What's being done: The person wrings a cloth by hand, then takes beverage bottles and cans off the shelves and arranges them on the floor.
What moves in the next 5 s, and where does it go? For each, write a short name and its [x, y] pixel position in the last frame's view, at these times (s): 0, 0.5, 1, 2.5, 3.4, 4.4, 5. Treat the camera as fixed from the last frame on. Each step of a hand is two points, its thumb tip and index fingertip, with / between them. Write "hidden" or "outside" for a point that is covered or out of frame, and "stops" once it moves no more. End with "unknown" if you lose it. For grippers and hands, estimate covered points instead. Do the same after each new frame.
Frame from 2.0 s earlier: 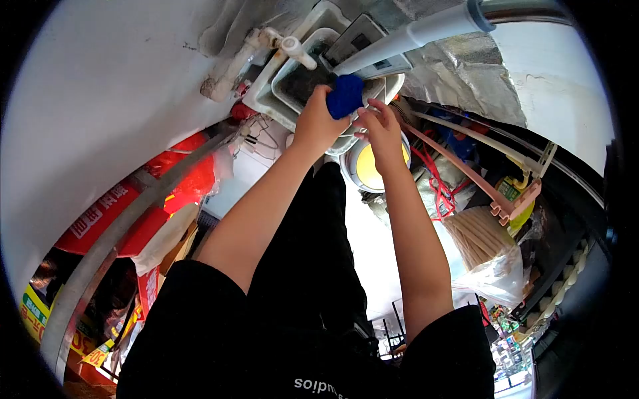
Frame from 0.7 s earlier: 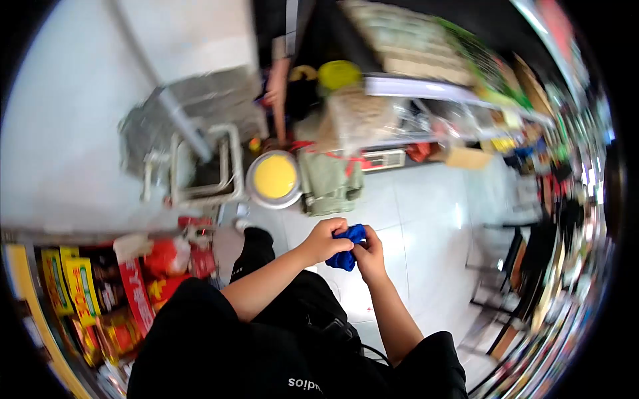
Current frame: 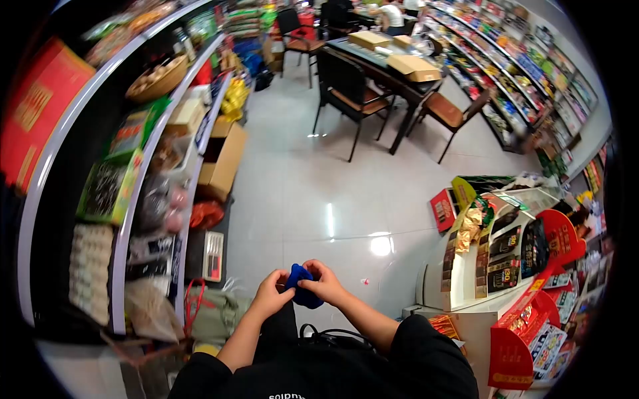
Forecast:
blue cloth: [302, 285] [351, 188] [432, 142] [516, 110] [527, 102] [509, 89] [495, 78]
left hand: [294, 289]/[290, 278] [340, 179]/[341, 175] [431, 130]/[435, 133] [515, 107]/[515, 107] [531, 104]/[534, 105] [503, 87]/[503, 89] [493, 75]/[495, 77]
right hand: [300, 283]/[303, 270] [360, 204]/[365, 197] [439, 145]/[438, 147] [518, 111]/[515, 112] [535, 111]/[532, 106] [512, 85]/[509, 84] [494, 75]/[494, 77]

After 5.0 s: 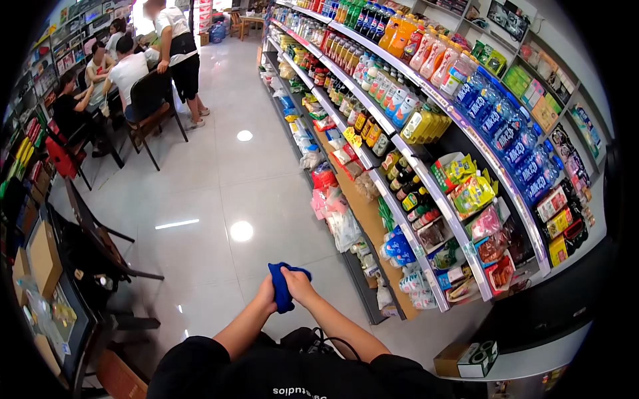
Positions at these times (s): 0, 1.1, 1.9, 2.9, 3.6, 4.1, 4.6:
blue cloth: [284, 285] [195, 218] hidden hidden [217, 79] [215, 83] [213, 87]
left hand: [275, 269]/[289, 274] [195, 211]/[188, 215] [184, 176]/[180, 184] [196, 112]/[191, 117] [216, 76]/[213, 80] [200, 99]/[196, 103] [213, 84]/[210, 88]
right hand: [283, 269]/[279, 280] [345, 202]/[347, 206] [314, 194]/[315, 200] [294, 139]/[297, 144] [273, 94]/[274, 98] [267, 111]/[267, 115] [263, 104]/[264, 106]

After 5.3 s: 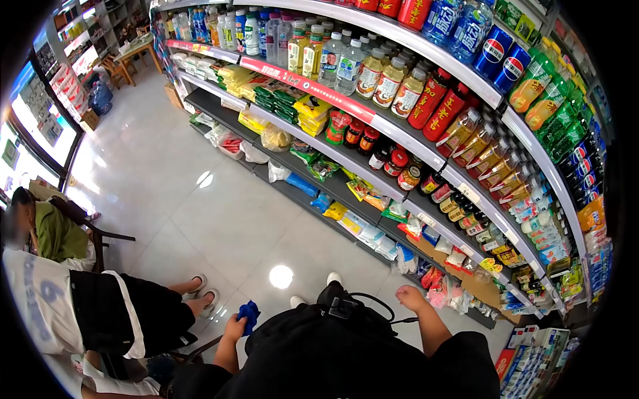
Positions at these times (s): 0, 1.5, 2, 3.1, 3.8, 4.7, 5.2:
blue cloth: [249, 315] hidden [247, 323] [292, 312] hidden [277, 321] [277, 328]
amber iced tea bottle with white cap: [458, 132] [458, 132] [458, 132] [458, 129] [457, 127] [459, 136] [447, 152]
left hand: [246, 320]/[242, 319] [245, 342]/[242, 346] [244, 324]/[241, 325] [292, 319]/[285, 318] [281, 333]/[272, 334] [281, 324]/[271, 327] [282, 329]/[273, 334]
right hand: [396, 296]/[396, 297] [403, 322]/[401, 318] [462, 161]/[468, 145] [464, 138]/[478, 115] [463, 132]/[476, 113] [463, 139]/[477, 125] [448, 162]/[461, 144]

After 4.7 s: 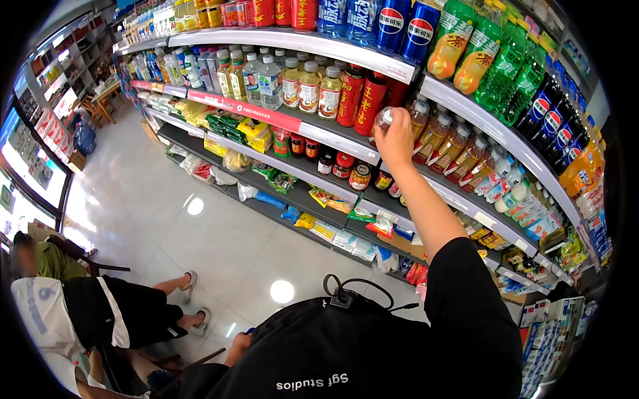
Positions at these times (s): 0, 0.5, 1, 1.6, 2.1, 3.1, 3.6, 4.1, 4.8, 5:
blue cloth: [251, 330] [247, 336] [279, 249] [345, 204] [351, 227] [323, 291] [315, 306] [322, 294] [336, 274] [335, 275]
amber iced tea bottle with white cap: [382, 125] [371, 144] [377, 145] [382, 144] [372, 162] [321, 305] [313, 292] [320, 280] [332, 258] [333, 258]
left hand: [254, 332]/[247, 337] [251, 337]/[245, 342] [283, 248]/[276, 236] [386, 166]/[373, 152] [386, 191]/[371, 171] [317, 300]/[315, 303] [310, 292]/[307, 292] [318, 279]/[318, 280] [330, 258]/[331, 259] [327, 263]/[327, 262]
right hand: [380, 127]/[392, 107] [366, 155]/[375, 133] [369, 176]/[376, 154] [388, 169]/[396, 149] [380, 191]/[392, 169] [318, 303]/[322, 295] [312, 294]/[316, 286] [319, 280]/[324, 274] [330, 259]/[337, 253] [332, 260]/[340, 253]

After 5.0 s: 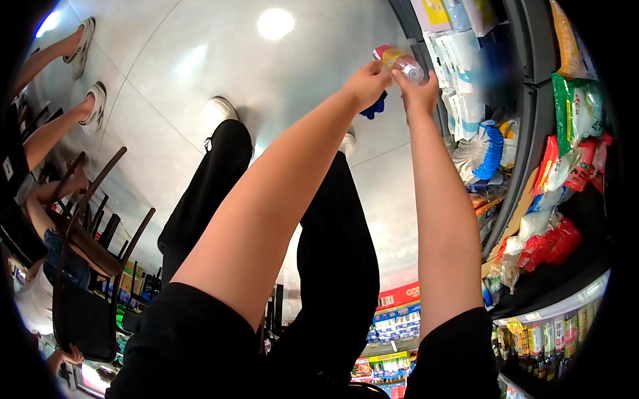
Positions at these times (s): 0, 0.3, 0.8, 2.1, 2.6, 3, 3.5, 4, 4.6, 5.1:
blue cloth: [374, 105] [339, 159] [336, 170] [551, 78] stops
left hand: [387, 79]/[383, 70] [342, 126]/[349, 112] [350, 167]/[344, 143] [248, 180]/[248, 160] [211, 254]/[211, 234] [237, 366]/[231, 341] [256, 388]/[241, 360] outside/[348, 398] [64, 209]/[67, 170] unknown
right hand: [396, 73]/[422, 72] [360, 135]/[349, 134] [338, 156]/[333, 151] [445, 131]/[440, 136] [252, 307]/[258, 293] [499, 304]/[497, 289] [412, 328]/[409, 326] [432, 353]/[427, 353] [388, 382]/[388, 375] [376, 377]/[367, 371]

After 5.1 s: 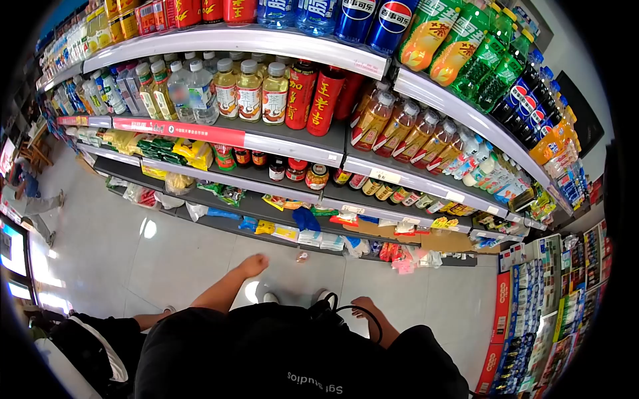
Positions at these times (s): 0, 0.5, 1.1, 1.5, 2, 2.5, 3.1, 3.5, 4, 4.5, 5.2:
red herbal tea bottle with red cap: [324, 102] [324, 102] [323, 113] [323, 116] [322, 119] [321, 119] [321, 118] [321, 122] [333, 83] [320, 107] [332, 181]
left hand: [267, 262]/[265, 262] [317, 119]/[318, 96] [342, 88]/[343, 62] [343, 85]/[343, 64] [339, 92]/[338, 71] [348, 95]/[348, 78] [350, 90]/[350, 72] [353, 101]/[352, 83] [340, 103]/[334, 77] [331, 124]/[309, 94] [330, 201]/[322, 166]
right hand: [350, 302]/[350, 306] [357, 169]/[357, 163] [342, 87]/[353, 68] [333, 77]/[344, 61] [323, 64]/[332, 61] [324, 64]/[336, 58] [323, 61]/[339, 55] [325, 69]/[340, 70] [310, 86]/[337, 77] [323, 97]/[328, 100] [330, 172]/[334, 168]

